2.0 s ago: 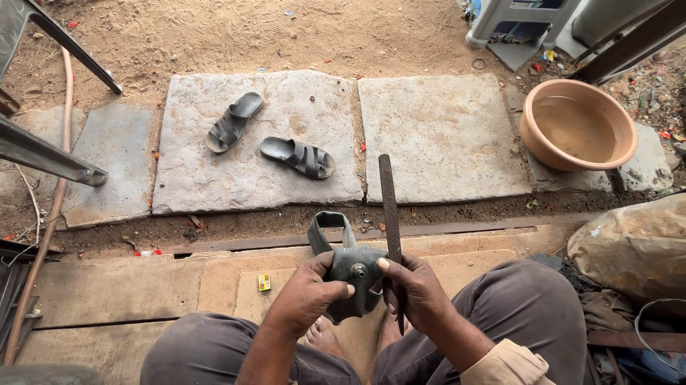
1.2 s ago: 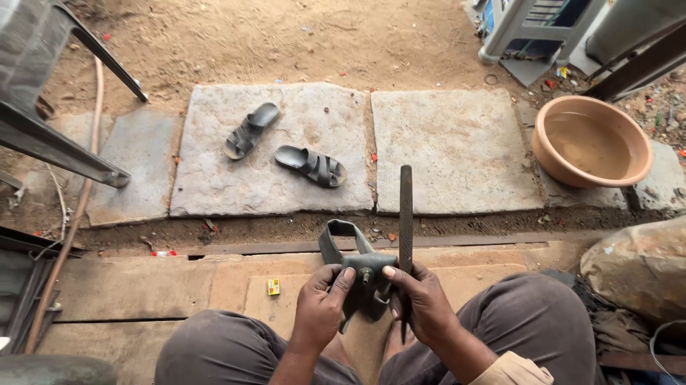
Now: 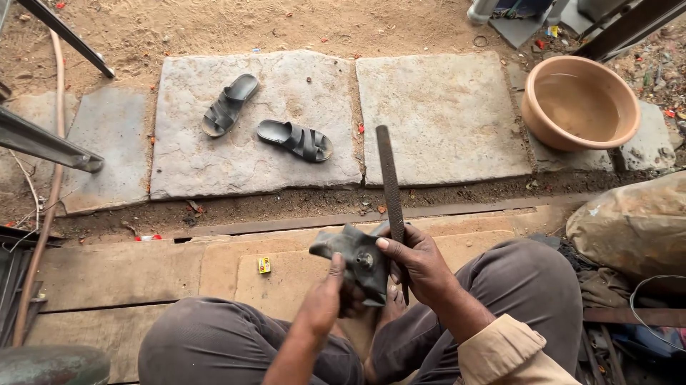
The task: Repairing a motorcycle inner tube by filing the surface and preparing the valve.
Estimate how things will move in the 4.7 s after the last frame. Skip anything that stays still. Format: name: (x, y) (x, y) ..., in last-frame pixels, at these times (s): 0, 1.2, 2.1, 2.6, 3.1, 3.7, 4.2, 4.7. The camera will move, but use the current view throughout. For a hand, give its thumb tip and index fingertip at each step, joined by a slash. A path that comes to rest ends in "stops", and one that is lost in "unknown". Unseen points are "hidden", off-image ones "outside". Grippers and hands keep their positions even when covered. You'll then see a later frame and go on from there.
dark grey rubber inner tube: (357, 262) (355, 250) (341, 252) (355, 244) (328, 247) (319, 246) stops
long flat metal file: (393, 203) (394, 203) (371, 200) (370, 168) (351, 183) (356, 250) (353, 256) hidden
left hand: (333, 254)/(356, 284) (372, 281)/(364, 247) (352, 280)/(352, 251) (362, 286)/(366, 266) (346, 272)/(344, 251) (340, 267)/(340, 251) (344, 266)/(345, 252) (342, 266)/(339, 250)
right hand: (382, 242)/(378, 239) (383, 239)/(381, 236) (370, 242)/(373, 242) (364, 218)/(363, 212) (362, 216)/(361, 216) (381, 304)/(377, 260) (375, 310)/(375, 265) unknown

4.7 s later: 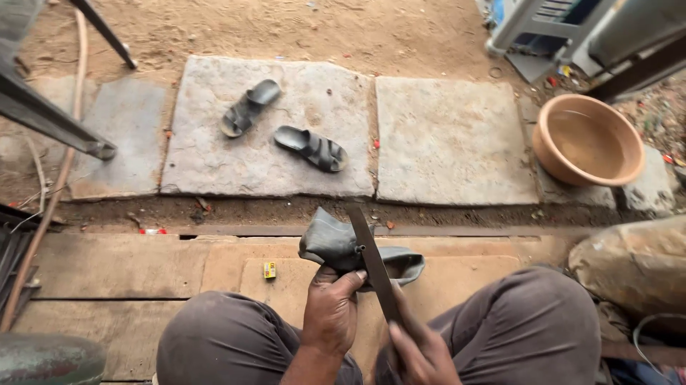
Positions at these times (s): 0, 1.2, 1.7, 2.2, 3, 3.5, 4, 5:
long flat metal file: hidden (373, 218) (373, 214) (369, 209) (386, 283) (383, 285) (380, 284) (386, 269)
left hand: (362, 272)/(361, 256) (369, 281)/(373, 267) (371, 278)/(373, 265) (369, 276)/(372, 265) (370, 280)/(372, 264) (364, 278)/(364, 262) (361, 276)/(362, 257) (363, 279)/(366, 261)

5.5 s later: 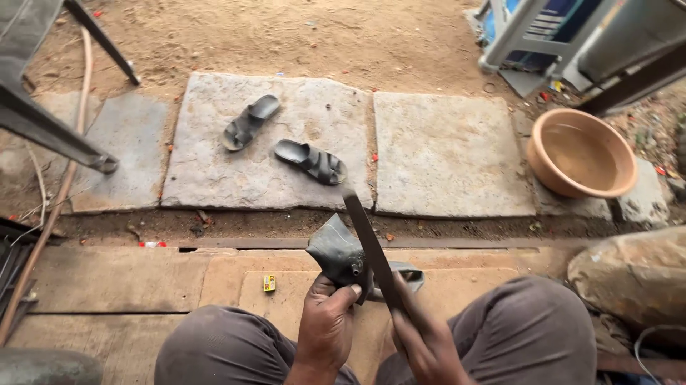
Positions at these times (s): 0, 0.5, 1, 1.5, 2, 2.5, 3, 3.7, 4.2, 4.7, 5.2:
dark grey rubber inner tube: (343, 257) (352, 259) (353, 264) (356, 262) (359, 262) (368, 265) (379, 284) (342, 260) stops
long flat metal file: (376, 257) (381, 254) (379, 235) (380, 224) (382, 222) (380, 219) (439, 207) (385, 240) (357, 245) (365, 246) (371, 261)
left hand: (358, 285)/(361, 266) (363, 287)/(369, 273) (362, 294)/(369, 278) (370, 299)/(376, 282) (375, 296)/(381, 284) (386, 302)/(393, 282) (383, 331)/(387, 290) (348, 278)/(348, 256) (359, 281)/(361, 265) stops
right hand: (394, 309)/(393, 269) (402, 311)/(403, 270) (397, 296)/(397, 256) (397, 293)/(398, 252) (395, 287)/(397, 249) (405, 288)/(408, 245) (450, 254)/(452, 219) (411, 304)/(411, 263) (385, 303)/(382, 264) (389, 313)/(388, 274) (390, 311)/(391, 274)

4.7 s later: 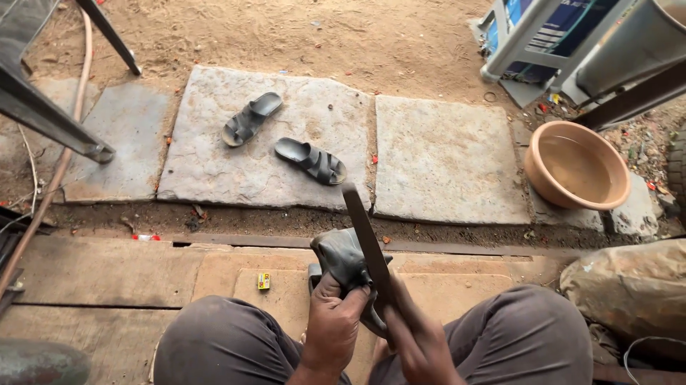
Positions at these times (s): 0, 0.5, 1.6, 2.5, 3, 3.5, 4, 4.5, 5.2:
dark grey rubber inner tube: (343, 259) (345, 260) (347, 270) (344, 264) (351, 268) (359, 274) (362, 274) (366, 294) (392, 304)
long flat metal file: (371, 249) (377, 264) (381, 273) (379, 271) (388, 258) (392, 219) (413, 280) (444, 247) (445, 250)
left hand: (369, 284)/(372, 269) (370, 286)/(373, 270) (372, 290)/(380, 274) (356, 285)/(360, 264) (363, 286)/(367, 264) (370, 297)/(372, 272) (337, 276)/(365, 269) (362, 341)/(369, 329) (390, 336)/(381, 277)
right hand: (394, 317)/(393, 278) (396, 315)/(397, 278) (410, 323)/(405, 286) (401, 326)/(400, 290) (403, 312)/(404, 276) (403, 283)/(409, 240) (398, 324)/(397, 309) (421, 292)/(426, 289) (419, 278)/(425, 274)

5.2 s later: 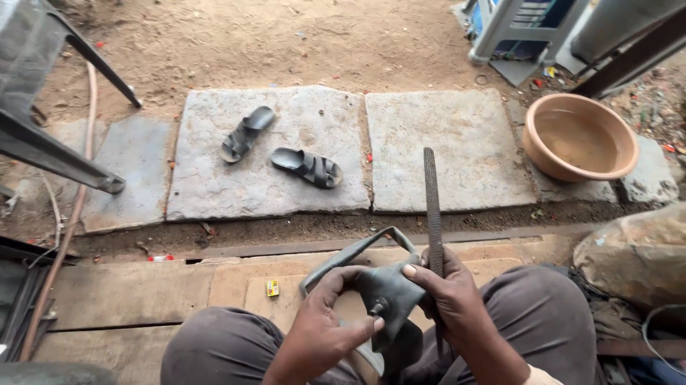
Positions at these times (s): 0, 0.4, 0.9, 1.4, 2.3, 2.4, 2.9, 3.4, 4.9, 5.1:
dark grey rubber inner tube: (384, 294) (389, 290) (364, 286) (350, 288) (350, 281) (347, 279) (348, 278) (362, 282) (332, 267) (310, 256)
long flat metal file: (435, 235) (439, 231) (411, 219) (398, 319) (360, 244) (382, 279) (377, 258) (380, 245) (512, 223) (405, 247)
left hand: (379, 325)/(370, 268) (396, 329)/(382, 281) (370, 308)/(369, 277) (358, 304)/(362, 281) (366, 293)/(368, 270) (361, 293)/(363, 269) (359, 291)/(360, 265) (373, 297)/(375, 275) (287, 258)/(309, 247) (273, 258)/(291, 247)
right hand: (411, 266)/(417, 262) (411, 261)/(419, 260) (406, 261)/(409, 258) (429, 353)/(419, 313) (392, 304)/(387, 265) (406, 319)/(399, 281) (403, 302)/(399, 265) (408, 302)/(405, 264) (472, 244)/(468, 235) (407, 254)/(402, 255)

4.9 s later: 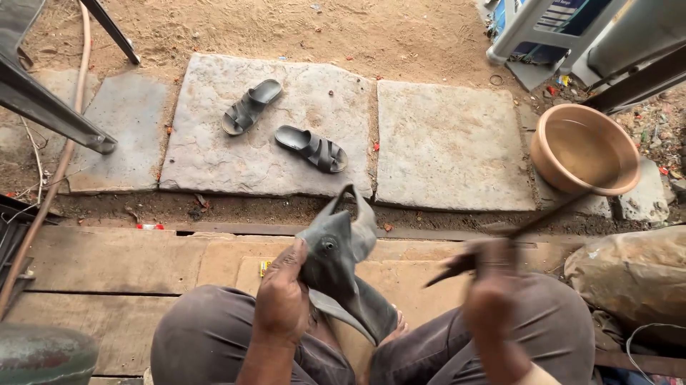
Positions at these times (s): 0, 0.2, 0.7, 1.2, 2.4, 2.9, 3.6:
dark grey rubber inner tube: (338, 257) (317, 243) (312, 251) (366, 268) (354, 254) (354, 265) (354, 268)
long flat metal file: (525, 230) (405, 243) (394, 249) (450, 195) (382, 231) (380, 232) (380, 237)
left hand: (292, 243)/(315, 234) (278, 242)/(298, 232) (274, 248)/(294, 233) (328, 299)/(346, 271) (356, 252)/(351, 231) (341, 247)/(349, 247) (343, 244)/(350, 252)
right hand: (482, 247)/(478, 237) (407, 250)/(401, 251) (399, 269)/(402, 267) (450, 242)/(444, 236) (374, 278)/(376, 273) (375, 277)/(372, 273) (371, 278)/(368, 272)

